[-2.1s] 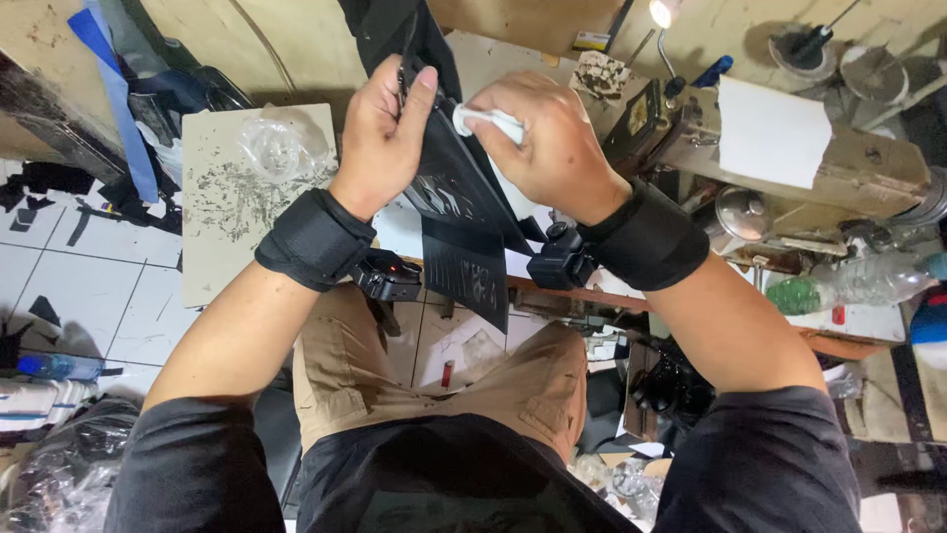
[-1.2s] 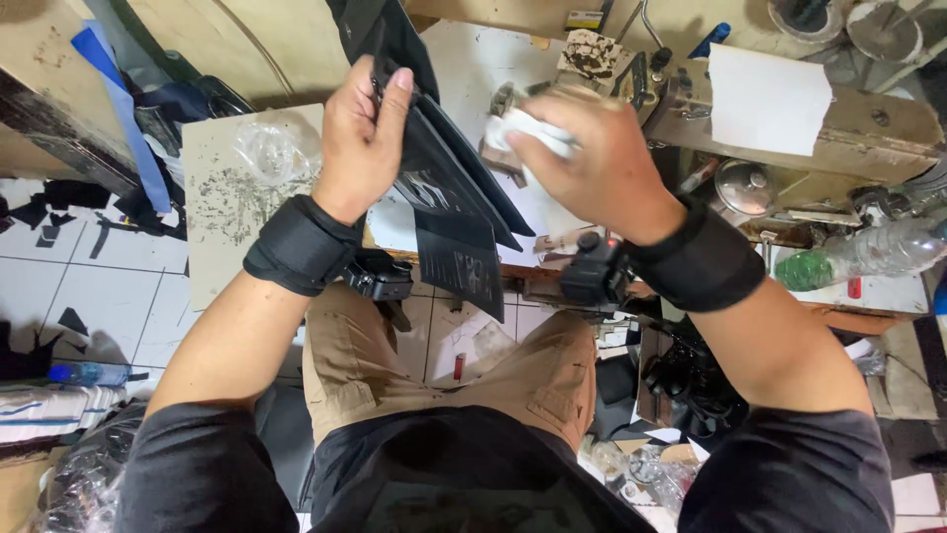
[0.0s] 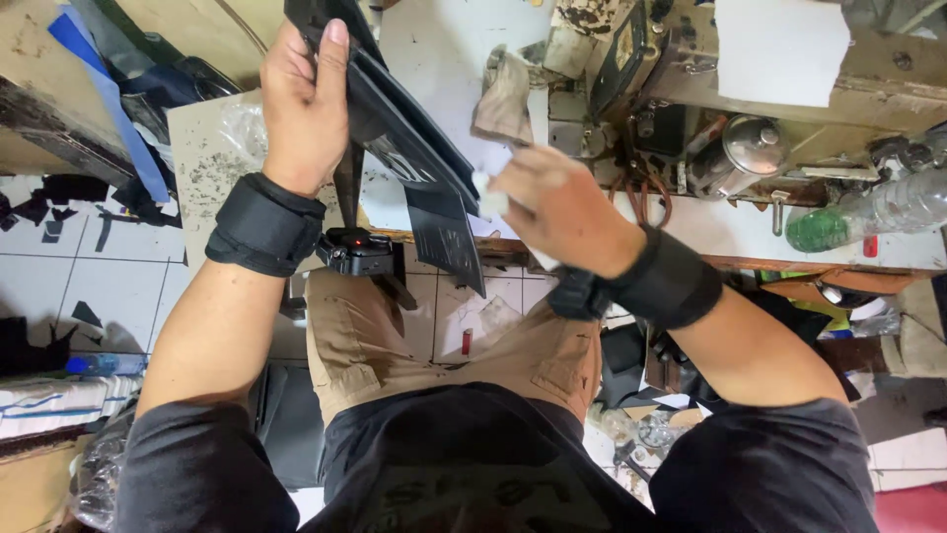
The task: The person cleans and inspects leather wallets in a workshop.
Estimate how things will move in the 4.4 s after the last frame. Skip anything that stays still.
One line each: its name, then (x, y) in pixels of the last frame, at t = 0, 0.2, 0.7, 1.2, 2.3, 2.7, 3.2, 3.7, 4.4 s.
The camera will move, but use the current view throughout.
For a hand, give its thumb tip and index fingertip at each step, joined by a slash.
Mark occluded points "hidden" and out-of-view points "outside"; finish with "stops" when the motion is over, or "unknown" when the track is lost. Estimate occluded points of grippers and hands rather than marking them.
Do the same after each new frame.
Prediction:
black leather wallet: (407, 130) (409, 143) (407, 170) (409, 157) (388, 171) (411, 146) (383, 121) (389, 125) (384, 153)
white wiping cloth: (493, 198) (526, 204) (400, 114) (428, 97) (382, 90) (441, 92) (586, 153) (507, 103) (382, 118)
left hand: (339, 28)/(346, 45) (342, 34)/(354, 37) (377, 58)/(381, 64) (360, 48)/(369, 46) (355, 61)/(367, 47) (384, 72)/(383, 79) (318, 62)/(311, 56) (355, 95)/(343, 72) (389, 130)/(360, 68)
right hand: (500, 199)/(496, 191) (541, 213)/(523, 198) (423, 121)/(394, 94) (457, 121)/(410, 103) (413, 127)/(382, 79) (461, 156)/(477, 118) (586, 155)/(600, 157) (551, 105)/(508, 54) (419, 127)/(396, 110)

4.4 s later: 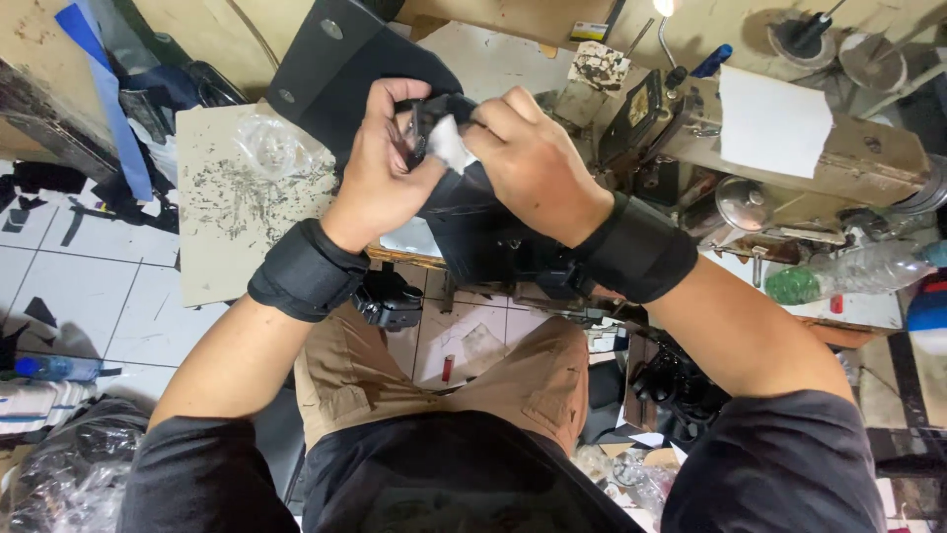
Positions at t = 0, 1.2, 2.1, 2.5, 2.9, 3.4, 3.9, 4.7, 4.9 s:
black leather wallet: (436, 175) (450, 181) (404, 185) (404, 173) (425, 168) (422, 190) (448, 166) (429, 151) (410, 163)
white wiping cloth: (448, 144) (481, 149) (457, 163) (438, 139) (584, 187) (430, 112) (545, 151) (577, 155) (567, 147)
left hand: (443, 153)/(427, 93) (441, 169)/(425, 123) (389, 164)/(375, 121) (389, 155)/(373, 108) (384, 148)/(363, 114) (388, 151)/(393, 120) (418, 117)/(409, 121) (397, 133)/(361, 109) (376, 145)/(377, 124)
right hand: (481, 156)/(463, 138) (495, 161)/(505, 126) (511, 156)/(483, 136) (454, 211)/(432, 161) (587, 208)/(574, 190) (447, 182)/(422, 138) (567, 194)/(551, 167) (580, 186)/(572, 159) (575, 178)/(565, 158)

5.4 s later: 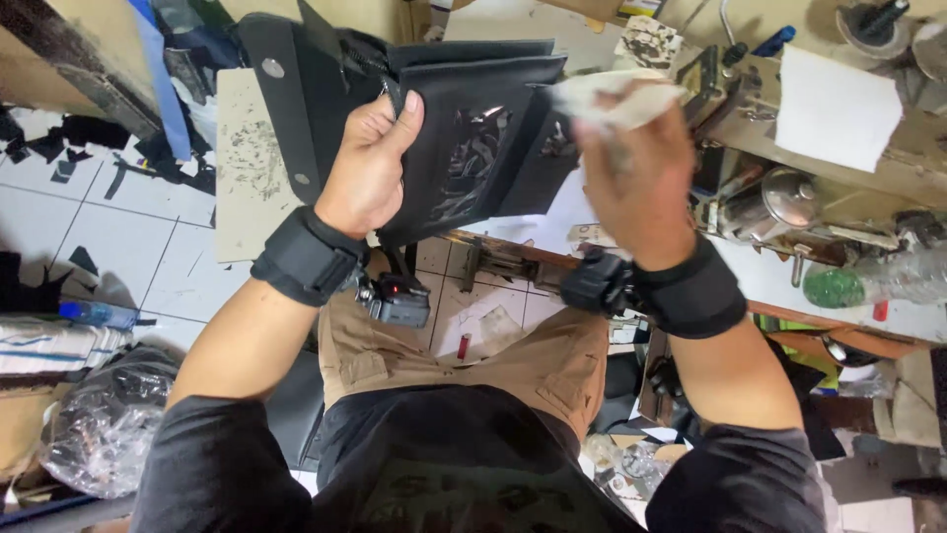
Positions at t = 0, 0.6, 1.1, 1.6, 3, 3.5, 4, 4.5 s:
black leather wallet: (441, 136) (459, 190) (475, 188) (472, 197) (444, 181) (434, 189) (428, 191) (443, 188)
white wiping cloth: (614, 101) (500, 103) (523, 148) (509, 150) (548, 192) (498, 181) (414, 137) (494, 232)
left hand: (416, 100)/(450, 98) (463, 153)/(467, 184) (471, 158)/(476, 185) (481, 179)/(500, 169) (405, 163)/(402, 140) (404, 187)/(404, 160) (410, 190)/(410, 170) (410, 199)/(402, 159)
right hand: (584, 125)/(590, 107) (504, 133)/(510, 121) (527, 152)/(531, 144) (522, 157)/(524, 149) (547, 197)/(547, 177) (501, 183)/(500, 166) (425, 135)/(415, 128) (496, 258)/(482, 261)

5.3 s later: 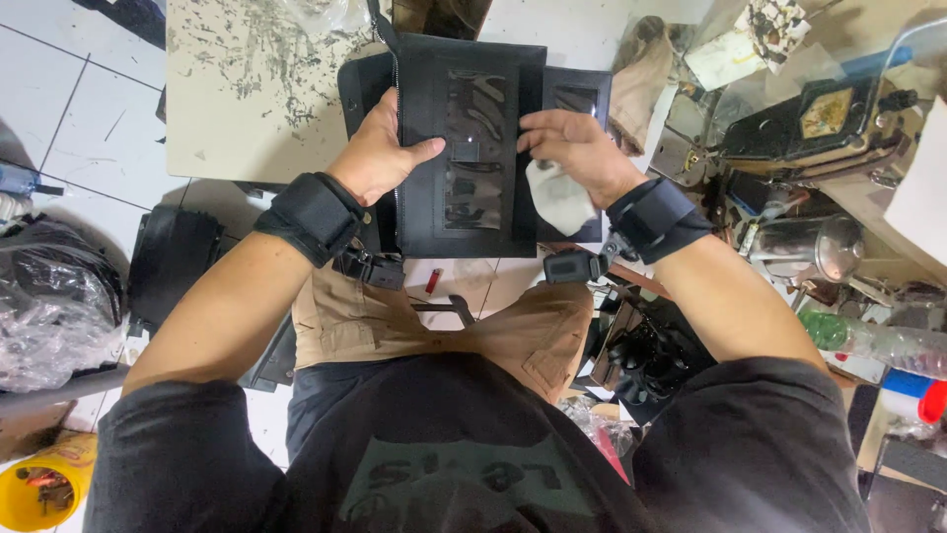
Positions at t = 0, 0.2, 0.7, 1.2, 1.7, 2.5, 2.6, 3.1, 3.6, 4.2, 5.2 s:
white wiping cloth: (559, 197) (556, 204) (541, 199) (532, 173) (535, 178) (511, 183) (508, 183) (493, 186) (490, 148) (579, 275) (548, 90)
left hand: (442, 144)/(436, 91) (444, 149)/(437, 87) (444, 153)/(438, 91) (446, 158)/(441, 100) (451, 161)/(441, 99) (451, 155)/(438, 90) (447, 152)/(432, 87) (447, 150)/(441, 90) (440, 133)/(440, 93) (439, 125)/(433, 89) (433, 124)/(420, 95)
right hand: (540, 154)/(524, 126) (528, 160)/(513, 148) (529, 158)/(559, 134) (528, 169)/(537, 106) (530, 188)/(519, 145) (512, 183)/(483, 140) (525, 185)/(491, 142) (533, 205)/(491, 208) (526, 184)/(485, 138) (586, 295)/(570, 294) (557, 132)/(532, 104)

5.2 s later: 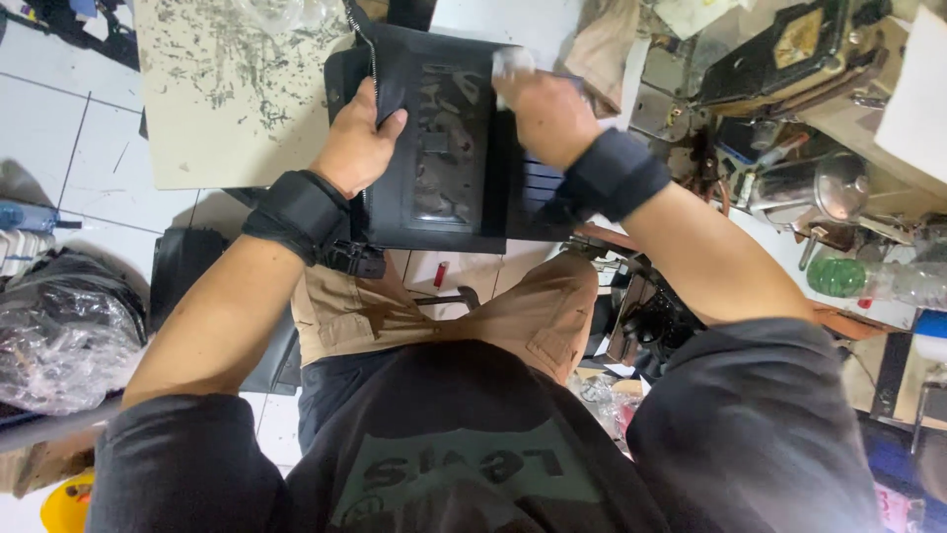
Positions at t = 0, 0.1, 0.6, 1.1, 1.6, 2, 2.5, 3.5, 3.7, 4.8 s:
black leather wallet: (451, 141) (454, 137) (451, 130) (459, 123) (479, 106) (440, 128) (478, 121) (488, 116) (485, 130) (521, 119)
white wiping cloth: (512, 65) (498, 151) (526, 190) (582, 217) (554, 157) (343, 44) (418, 199) (407, 157) (480, 308) (685, 243)
left hand: (401, 113)/(386, 86) (404, 109)/(389, 83) (332, 117)/(325, 112) (410, 110)/(391, 128) (342, 97)/(305, 84) (363, 136)/(367, 122) (379, 137)/(384, 120) (372, 119)/(377, 105) (371, 120)/(371, 114) (510, 212)/(535, 179)
right hand: (526, 107)/(497, 81) (522, 177)/(492, 166) (562, 207)/(531, 191) (597, 222)/(609, 185) (595, 159)/(560, 136) (388, 53)/(342, 31) (451, 216)/(425, 198) (434, 201)/(404, 181) (490, 310)/(482, 300) (674, 243)/(685, 228)

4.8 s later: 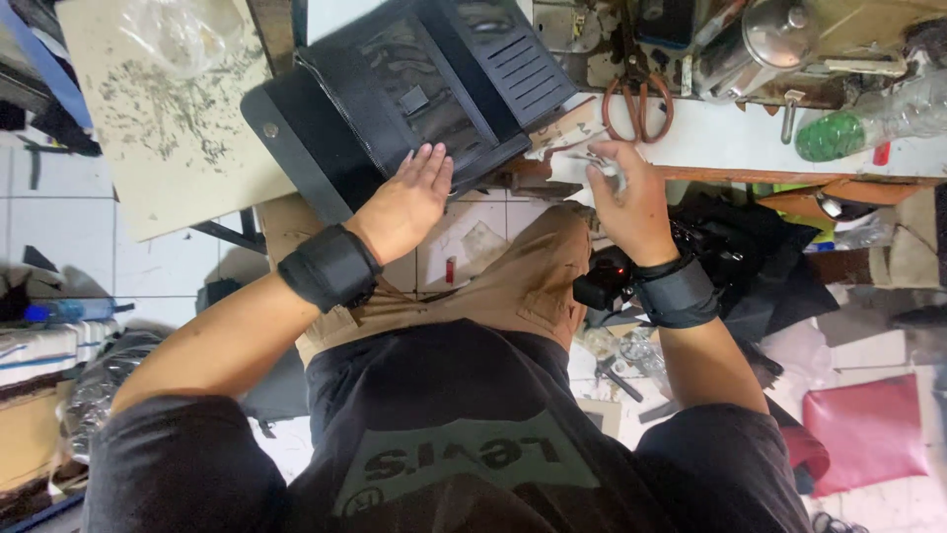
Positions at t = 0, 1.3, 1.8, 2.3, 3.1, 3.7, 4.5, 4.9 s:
black leather wallet: (407, 104) (372, 89) (384, 101) (377, 89) (387, 98) (334, 102) (344, 76) (337, 106)
white wiping cloth: (599, 167) (465, 92) (482, 102) (540, 22) (448, 68) hidden hidden hidden
left hand: (432, 193)/(444, 155) (294, 114)/(289, 87) (354, 201)/(337, 188) (371, 215)/(370, 189) (367, 193)/(367, 180) (332, 204)/(318, 181) (388, 186)/(329, 193) (368, 210)/(311, 211)
right hand: (588, 171)/(594, 153) (467, 65)/(468, 39) (483, 76)/(492, 55) (544, 35)/(545, 5) (478, 74)/(458, 69) (480, 87)/(471, 72) (656, 294)/(666, 298) (611, 287)/(625, 286)

